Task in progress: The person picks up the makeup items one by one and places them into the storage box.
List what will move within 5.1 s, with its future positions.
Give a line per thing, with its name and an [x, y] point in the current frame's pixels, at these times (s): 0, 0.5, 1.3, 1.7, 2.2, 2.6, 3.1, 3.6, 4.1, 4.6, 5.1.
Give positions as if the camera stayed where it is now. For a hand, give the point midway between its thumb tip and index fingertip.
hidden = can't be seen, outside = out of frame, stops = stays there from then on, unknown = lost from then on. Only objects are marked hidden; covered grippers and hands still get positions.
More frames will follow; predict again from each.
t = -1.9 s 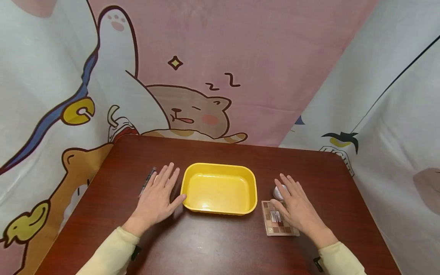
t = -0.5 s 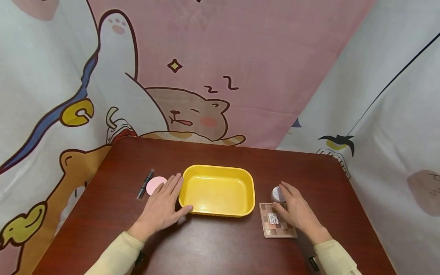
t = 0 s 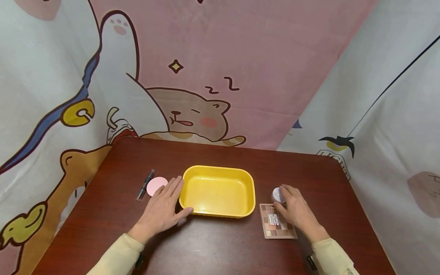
small round white cosmetic jar: [279, 195] [279, 195] [278, 194] [275, 192] [273, 190] [270, 187] [265, 185] [258, 184] [251, 183] [244, 181] [237, 180]
right hand: [284, 195] [284, 195] [283, 194] [280, 192] [277, 190] [275, 188] [270, 186] [261, 185] [254, 185] [246, 183] [240, 182]

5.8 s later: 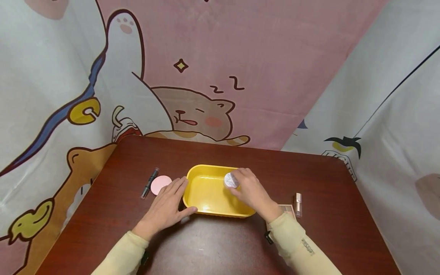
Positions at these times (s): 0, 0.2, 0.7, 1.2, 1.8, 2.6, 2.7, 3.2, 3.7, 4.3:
small round white cosmetic jar: [232, 180] [228, 180] [220, 181] [214, 182] [207, 181] [205, 180] [205, 181] [202, 183] stops
right hand: [234, 182] [231, 182] [223, 183] [216, 186] [210, 183] [208, 181] [207, 181] [204, 183] [203, 182] [208, 183]

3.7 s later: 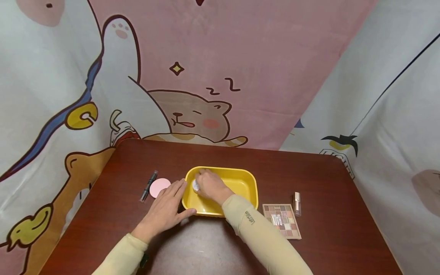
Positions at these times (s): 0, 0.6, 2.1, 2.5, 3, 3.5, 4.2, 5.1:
right hand: [201, 184] [206, 184] [239, 176] [246, 176] [254, 178] [264, 179] [276, 185] [281, 195]

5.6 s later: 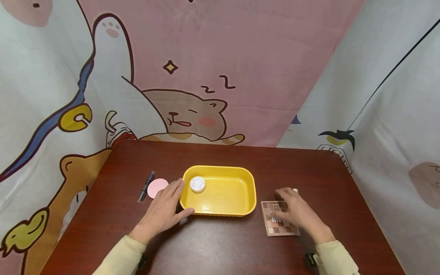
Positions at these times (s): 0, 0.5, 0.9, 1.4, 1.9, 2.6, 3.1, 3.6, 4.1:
square brown eyeshadow palette: [280, 218] [280, 218] [280, 218] [280, 218] [279, 218] [278, 213] [279, 209] [279, 206] [277, 203]
right hand: [279, 203] [279, 214] [279, 219] [279, 220] [278, 217] [278, 214] [280, 209] [279, 206] [276, 203]

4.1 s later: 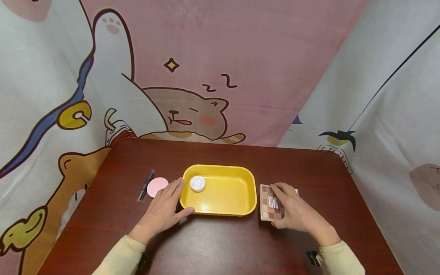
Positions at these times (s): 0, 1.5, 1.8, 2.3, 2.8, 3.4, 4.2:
square brown eyeshadow palette: [278, 203] [261, 195] [257, 195] [251, 193] [244, 189] [236, 187] [229, 189]
right hand: [277, 203] [259, 195] [255, 195] [250, 193] [242, 190] [235, 188] [227, 190]

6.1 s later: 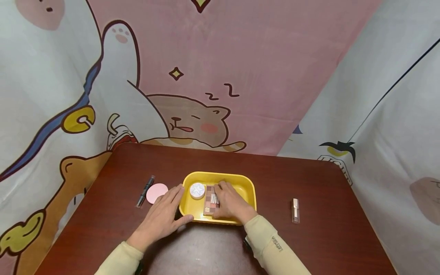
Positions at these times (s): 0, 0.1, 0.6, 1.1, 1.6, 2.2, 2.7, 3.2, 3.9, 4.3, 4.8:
right hand: [217, 202] [217, 201] [216, 201] [216, 201] [216, 202] [226, 199] [237, 196] [245, 194] [259, 193] [266, 193] [277, 195]

